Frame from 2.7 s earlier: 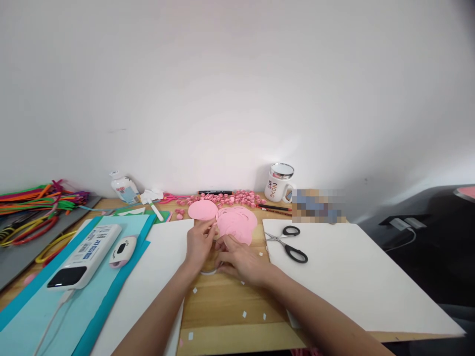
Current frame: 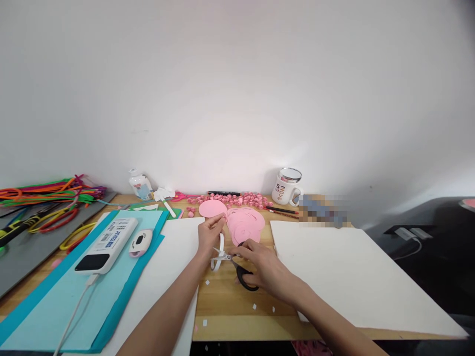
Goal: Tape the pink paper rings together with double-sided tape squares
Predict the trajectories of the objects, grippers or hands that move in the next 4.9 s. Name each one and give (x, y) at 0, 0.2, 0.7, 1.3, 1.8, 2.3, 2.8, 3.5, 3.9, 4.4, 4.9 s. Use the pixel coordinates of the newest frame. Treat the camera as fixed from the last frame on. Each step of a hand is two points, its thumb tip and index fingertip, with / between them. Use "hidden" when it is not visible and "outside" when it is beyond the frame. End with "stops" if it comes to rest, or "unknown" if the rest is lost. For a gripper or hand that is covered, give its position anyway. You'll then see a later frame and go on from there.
black-handled scissors: (240, 267) (241, 267) (242, 269) (243, 273) (245, 270) (290, 249) (296, 238) stops
small rolled pink paper flower: (223, 218) (224, 219) (225, 218) (231, 222) (231, 223) (226, 222) (230, 223) (241, 229) stops
left hand: (227, 218)/(226, 214) (227, 219)/(226, 214) (229, 220)/(228, 215) (235, 224)/(234, 217) (235, 225)/(235, 218) (229, 224)/(230, 220) (233, 223)/(232, 218) (242, 230)/(241, 224) (243, 232)/(244, 226) stops
right hand: (244, 276)/(229, 255) (241, 283)/(231, 257) (239, 288)/(241, 278) (239, 296)/(239, 282) (241, 288)/(239, 266) (295, 253)/(282, 235) (282, 231)/(280, 233) (253, 229)/(252, 233) (245, 232)/(244, 236) (247, 234)/(245, 238) unknown

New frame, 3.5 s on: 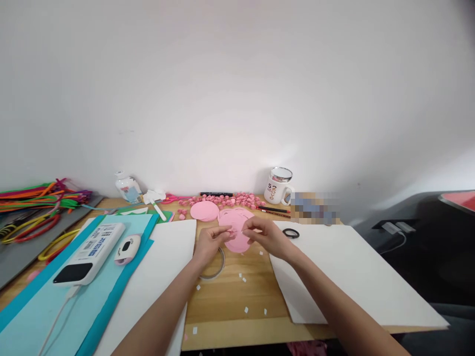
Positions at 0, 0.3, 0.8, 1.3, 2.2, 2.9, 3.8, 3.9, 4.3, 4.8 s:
small rolled pink paper flower: (232, 231) (233, 234) (233, 235) (233, 233) (234, 231) (234, 233) (230, 228) (225, 223) (230, 228) (233, 231)

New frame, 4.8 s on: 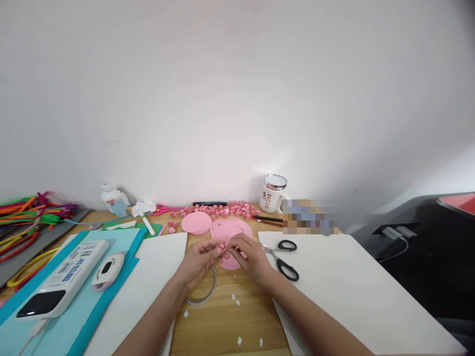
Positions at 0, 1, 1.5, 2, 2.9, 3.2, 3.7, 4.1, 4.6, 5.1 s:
small rolled pink paper flower: (224, 248) (222, 250) (224, 250) (223, 250) (221, 247) (229, 240) (178, 215) hidden hidden hidden
pink paper spiral of rings: (230, 258) (230, 258) (230, 258) (230, 258) (230, 258) (230, 258) (230, 258) (230, 258) (232, 249) (228, 242)
left hand: (224, 250)/(226, 244) (226, 251)/(229, 245) (226, 251)/(231, 245) (226, 249)/(231, 246) (221, 241)/(226, 251) (213, 238)/(212, 253) (181, 239)/(186, 231) unknown
right hand: (231, 249)/(226, 250) (228, 254)/(222, 250) (226, 256)/(222, 252) (225, 255)/(222, 251) (229, 250)/(225, 252) (231, 244)/(231, 245) (174, 217)/(178, 219) (203, 212)/(201, 213) (240, 254)/(238, 237) (238, 224)/(241, 228)

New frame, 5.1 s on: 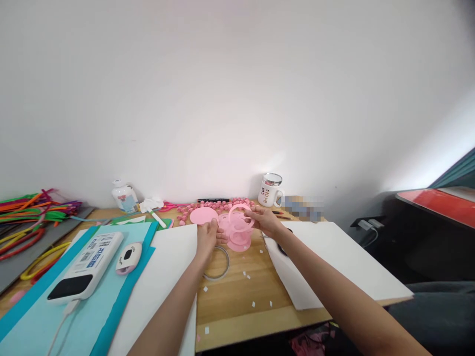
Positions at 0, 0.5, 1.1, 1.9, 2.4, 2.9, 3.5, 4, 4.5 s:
pink paper spiral of rings: (238, 225) (235, 230) (235, 217) (235, 224) (242, 226) (233, 220) (232, 235) (235, 238) (237, 238)
left hand: (216, 218)/(220, 224) (227, 221)/(232, 223) (227, 221)/(218, 212) (231, 224)/(228, 219) (232, 235)/(234, 218) (234, 224)/(232, 218) (228, 225)/(227, 225) (234, 225)/(231, 230) (236, 226)/(232, 232)
right hand: (246, 212)/(247, 216) (240, 222)/(239, 220) (243, 219)/(239, 215) (242, 223)/(238, 220) (243, 218)/(236, 220) (243, 219)/(237, 218) (238, 224)/(235, 231) stops

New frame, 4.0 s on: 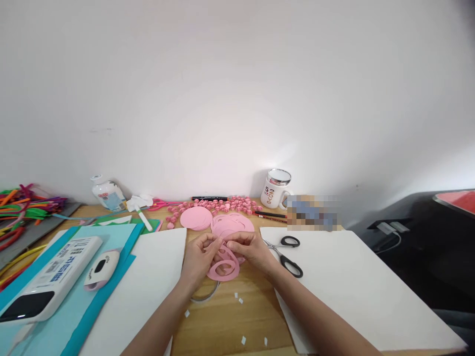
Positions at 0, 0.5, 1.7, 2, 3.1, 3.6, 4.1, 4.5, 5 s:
pink paper spiral of rings: (223, 261) (225, 260) (225, 262) (225, 261) (226, 263) (225, 262) (228, 259) (228, 264) (229, 269)
left hand: (225, 239)/(222, 243) (227, 241)/(223, 245) (227, 241)/(224, 245) (227, 241)/(226, 246) (229, 242)/(227, 248) (229, 243)/(227, 245) (231, 251)/(224, 242) (230, 249)/(227, 245) (232, 249)/(233, 245)
right hand: (230, 245)/(225, 244) (229, 242)/(227, 246) (233, 242)/(231, 235) (232, 243)/(232, 234) (232, 250)/(233, 241) (234, 244)/(232, 235) (233, 246)/(236, 241) stops

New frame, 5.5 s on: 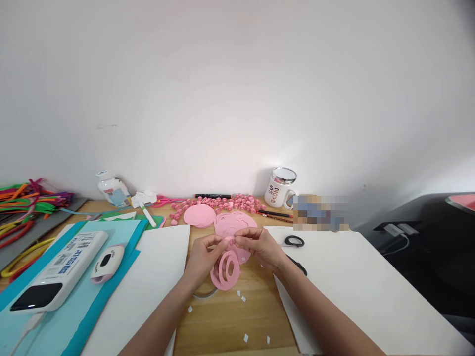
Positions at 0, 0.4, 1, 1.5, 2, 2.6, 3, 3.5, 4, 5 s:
pink paper spiral of rings: (226, 267) (226, 267) (228, 267) (227, 264) (230, 260) (230, 256) (227, 259) (233, 251) stops

